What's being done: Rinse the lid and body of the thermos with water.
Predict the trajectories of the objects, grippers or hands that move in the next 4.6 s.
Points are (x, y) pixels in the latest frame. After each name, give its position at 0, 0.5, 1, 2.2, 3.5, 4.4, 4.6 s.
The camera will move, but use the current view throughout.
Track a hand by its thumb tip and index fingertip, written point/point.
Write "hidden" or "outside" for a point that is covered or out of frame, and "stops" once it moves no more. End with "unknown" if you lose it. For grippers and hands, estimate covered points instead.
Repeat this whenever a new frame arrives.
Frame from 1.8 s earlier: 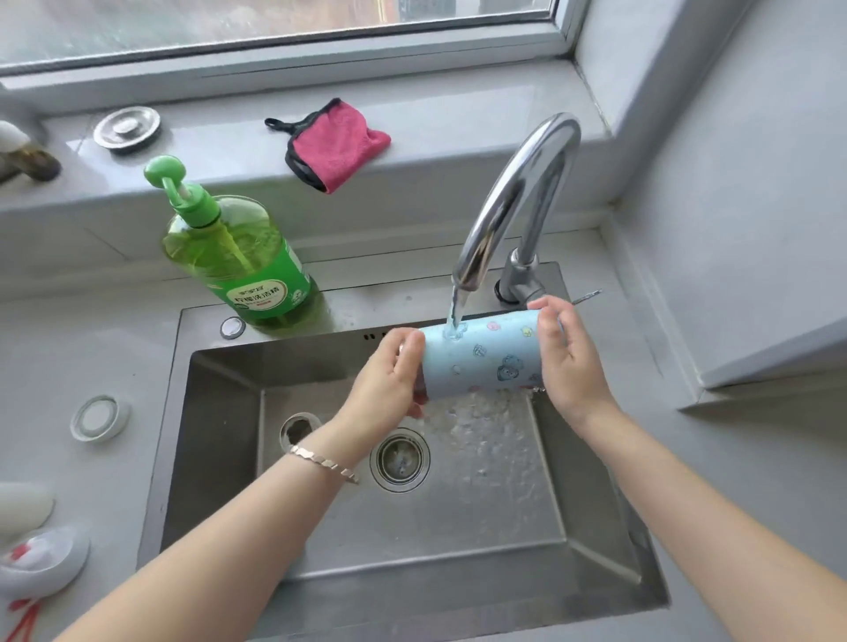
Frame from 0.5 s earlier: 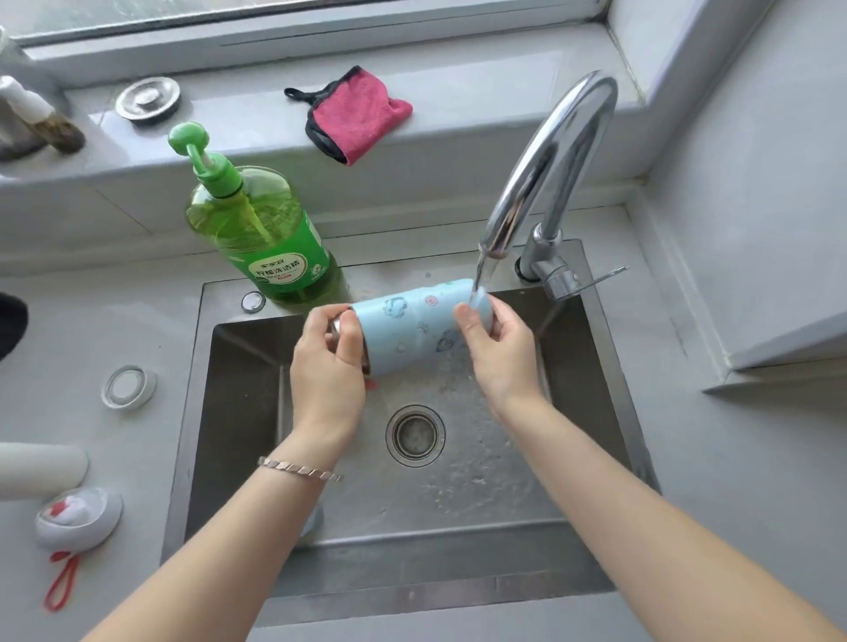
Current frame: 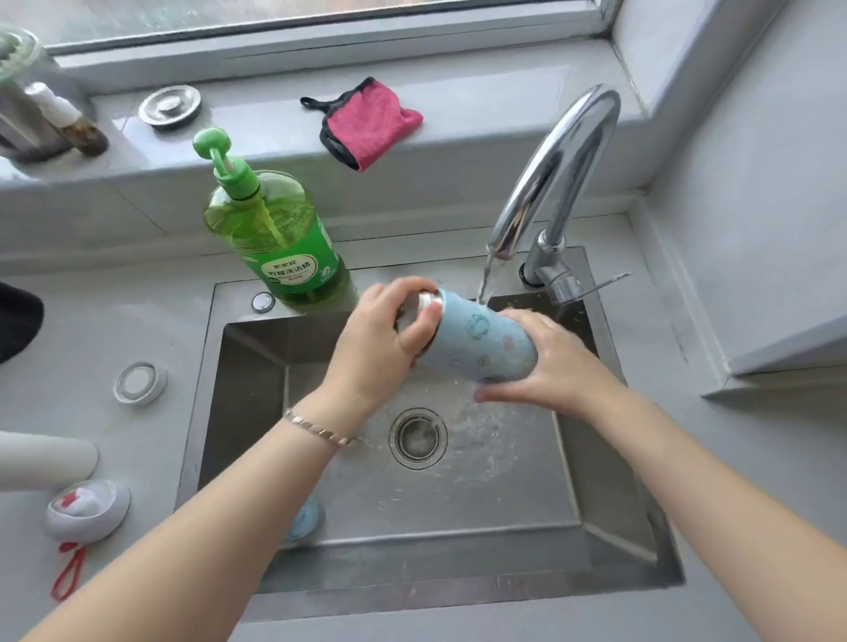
light blue patterned thermos body: (474, 340) (511, 346) (511, 365) (496, 375) (567, 463) (516, 385) (511, 400)
curved chrome faucet spout: (562, 136) (562, 136) (562, 136) (610, 153) (602, 154) stops
left hand: (441, 299)/(438, 286) (491, 288)/(468, 312) (485, 298)/(471, 304) (533, 391)/(506, 315) (386, 490)/(391, 482) (408, 445)/(415, 438) (406, 449)/(411, 439)
right hand: (470, 396)/(482, 327) (512, 395)/(518, 334) (507, 407)/(480, 353) (588, 224)/(554, 223) (547, 501)/(537, 439) (488, 407)/(520, 342) (488, 424)/(510, 354)

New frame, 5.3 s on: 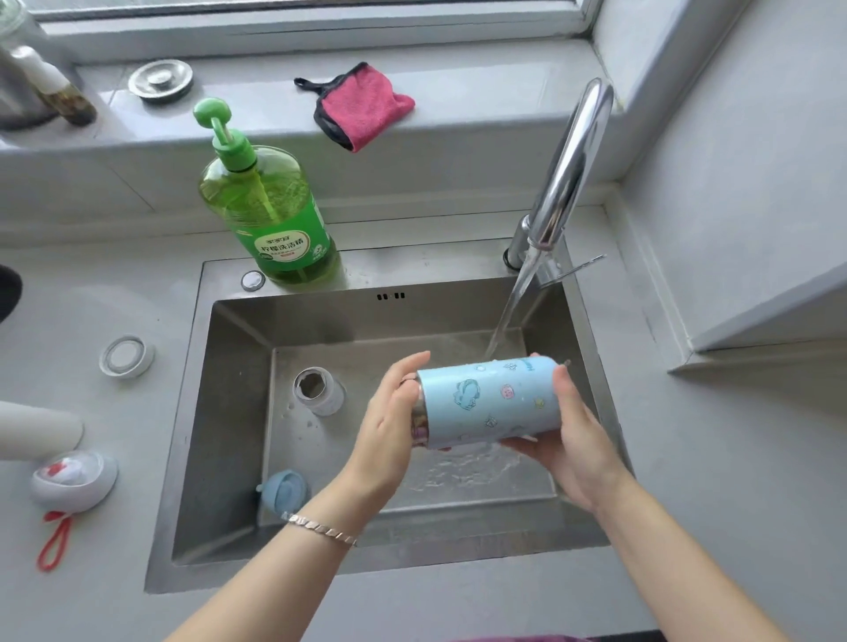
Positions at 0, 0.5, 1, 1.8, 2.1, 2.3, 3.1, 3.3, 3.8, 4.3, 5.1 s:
light blue patterned thermos body: (487, 401) (482, 392) (525, 396) (508, 346) (507, 357) (497, 350) (481, 351) (502, 336) (522, 458) (244, 475) (98, 415)
left hand: (421, 375)/(438, 352) (394, 337)/(418, 329) (396, 426)/(395, 413) (535, 350)/(509, 302) (498, 364)/(475, 307) (425, 381)/(423, 354) (351, 429)/(356, 415) (356, 427)/(361, 414) (325, 464)/(330, 452) (198, 525)/(164, 467) (75, 432)/outside
right hand: (550, 360)/(521, 354) (545, 373)/(535, 346) (516, 384)/(535, 327) (476, 380)/(517, 310) (478, 373)/(509, 326) (468, 363)/(503, 318) (480, 317)/(468, 333) (507, 307)/(475, 331) (479, 433)/(493, 468) (166, 578)/(175, 456) (262, 490)/(264, 463)

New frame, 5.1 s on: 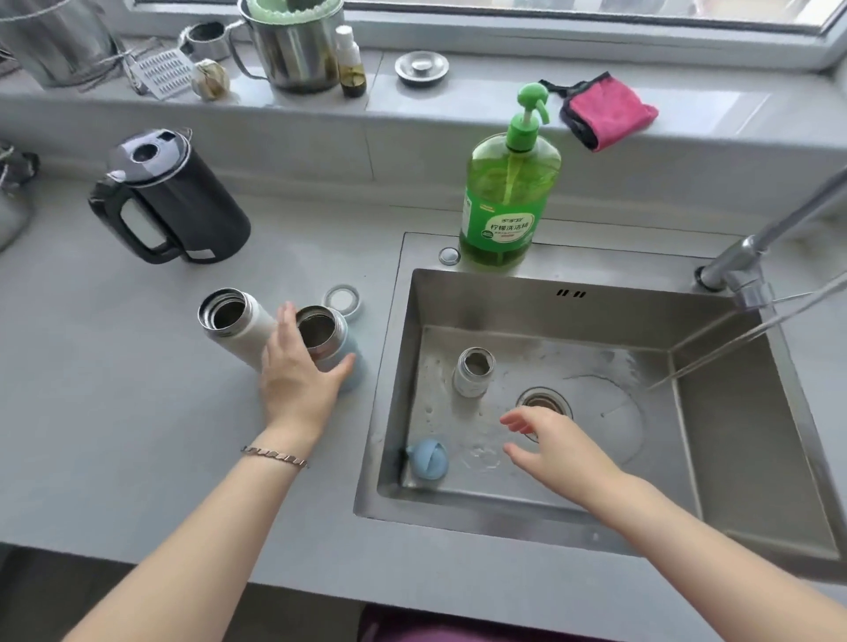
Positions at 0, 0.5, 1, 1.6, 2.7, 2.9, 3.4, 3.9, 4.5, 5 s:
light blue thermos lid with strap: (429, 459) (459, 446) (479, 437) (810, 338) (779, 332) (750, 322) (787, 320) (724, 340) (679, 377) (417, 349)
left hand: (348, 353)/(291, 305) (463, 450)/(455, 425) (492, 454)/(471, 423) (836, 350)/(796, 317) (757, 312)/(772, 316) (762, 321)/(734, 302) (823, 336)/(785, 303) (730, 381)/(719, 318) (710, 405)/(681, 346) (458, 368)/(407, 312)
right hand: (502, 440)/(496, 418) (559, 448)/(550, 436) (587, 450)/(578, 440) (763, 381)/(783, 308) (766, 364)/(781, 308) (755, 324)/(749, 322) (804, 343)/(782, 346) (745, 341)/(756, 315) (736, 391)/(721, 380) (604, 403)/(593, 400)

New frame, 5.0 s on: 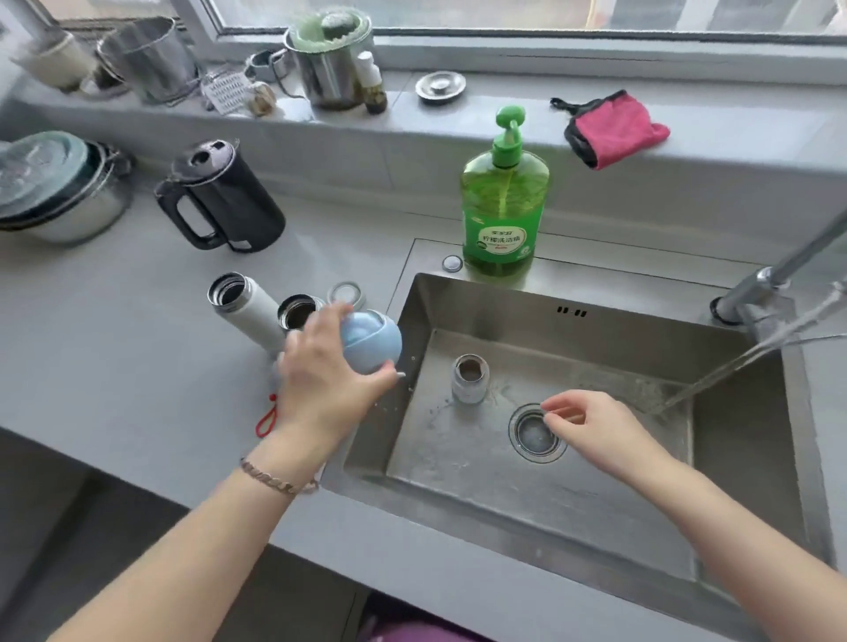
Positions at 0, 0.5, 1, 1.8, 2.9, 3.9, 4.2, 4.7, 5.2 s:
light blue thermos lid with strap: (368, 340) (309, 299) (305, 300) (289, 319) stops
small white patterned thermos body: (470, 379) (470, 379) (470, 379) (472, 374) (717, 383) (638, 359) (676, 376) (640, 356) (760, 398)
left hand: (389, 359)/(351, 305) (314, 310)/(289, 263) (309, 305)/(275, 263) (479, 385)/(471, 336) (725, 377)/(706, 342) (609, 322)/(623, 345) (641, 331)/(658, 359) (645, 304)/(647, 314) (835, 368)/(835, 328)
right hand: (545, 417)/(536, 413) (500, 400)/(494, 394) (490, 397)/(482, 392) (539, 415)/(530, 408) (784, 352)/(753, 358) (736, 309)/(693, 318) (765, 332)/(724, 343) (662, 376)/(700, 315) (753, 423)/(783, 364)

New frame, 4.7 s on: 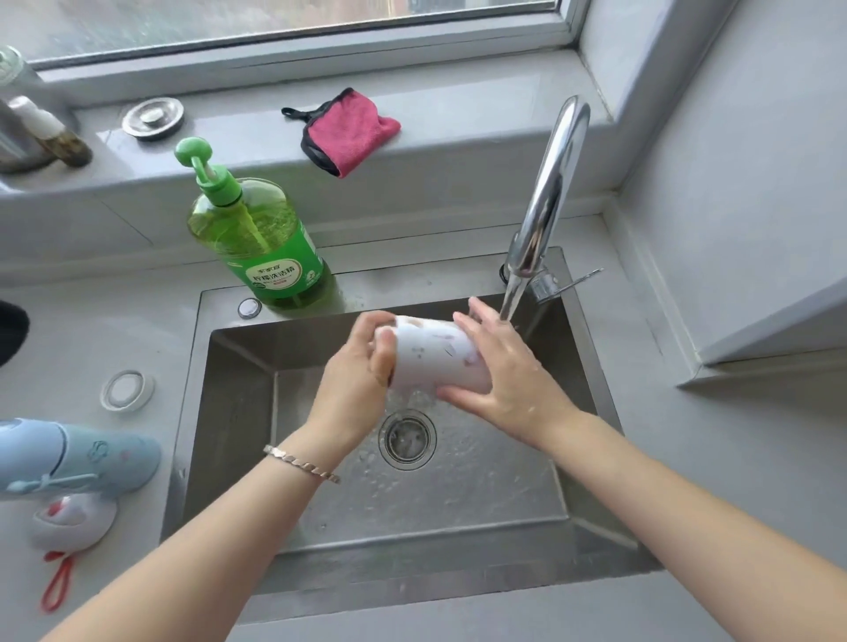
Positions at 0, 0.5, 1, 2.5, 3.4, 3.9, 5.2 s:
small white patterned thermos body: (434, 355) (540, 360) (496, 370) (503, 377) (496, 383) (474, 402) (506, 369)
left hand: (390, 320)/(401, 327) (552, 332)/(546, 293) (409, 385)/(409, 372) (450, 405)/(441, 373) (521, 365)/(494, 330) (404, 357)/(444, 347) (538, 376)/(515, 331)
right hand: (430, 385)/(454, 308) (513, 403)/(526, 335) (461, 410)/(492, 342) (481, 417)/(501, 357) (463, 417)/(475, 338) (515, 375)/(509, 338) (504, 412)/(529, 336)

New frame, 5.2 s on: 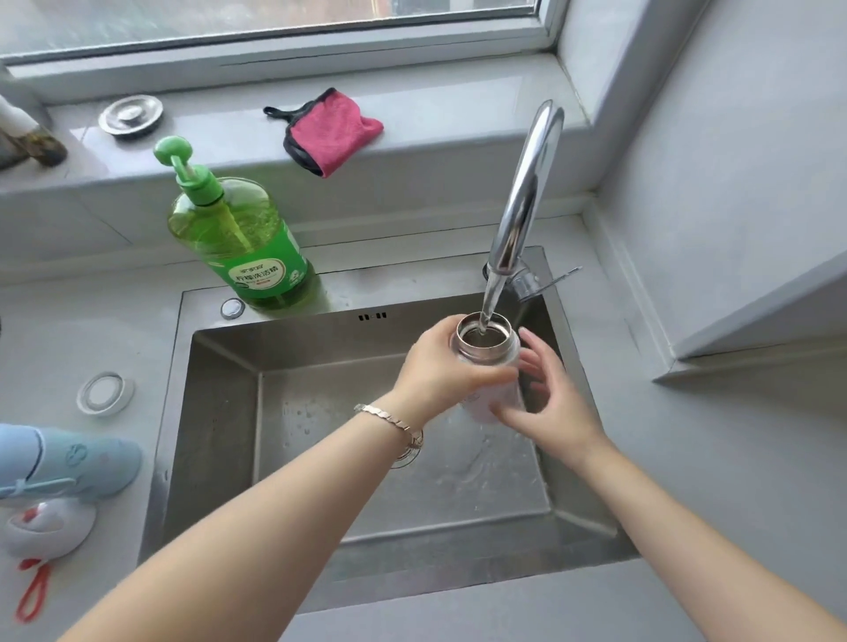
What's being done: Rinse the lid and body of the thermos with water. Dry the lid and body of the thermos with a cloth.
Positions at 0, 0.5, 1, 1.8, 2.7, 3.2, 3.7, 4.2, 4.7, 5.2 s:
small white patterned thermos body: (488, 365) (468, 359) (482, 337) (499, 366) (542, 383) (490, 463) (410, 474) (266, 360) (232, 310) (234, 386)
pink cloth with black trim: (328, 131) (328, 131) (328, 131) (328, 131) (328, 131) (328, 131) (328, 131) (328, 131) (325, 131) (276, 325)
left hand: (518, 371)/(496, 328) (367, 388)/(372, 374) (331, 421)/(341, 410) (338, 439)/(350, 430) (355, 438)/(360, 432) (292, 518)/(301, 513) (227, 507)/(233, 502) (244, 362)/(247, 364) (224, 308)/(222, 317) (207, 385)/(221, 393)
right hand: (486, 407)/(511, 332) (449, 340)/(448, 346) (482, 311)/(458, 330) (473, 388)/(495, 336) (525, 412)/(532, 363) (487, 499)/(488, 444) (398, 517)/(413, 461) (256, 402)/(257, 329) (332, 183)/(335, 133) (277, 289)/(278, 299)

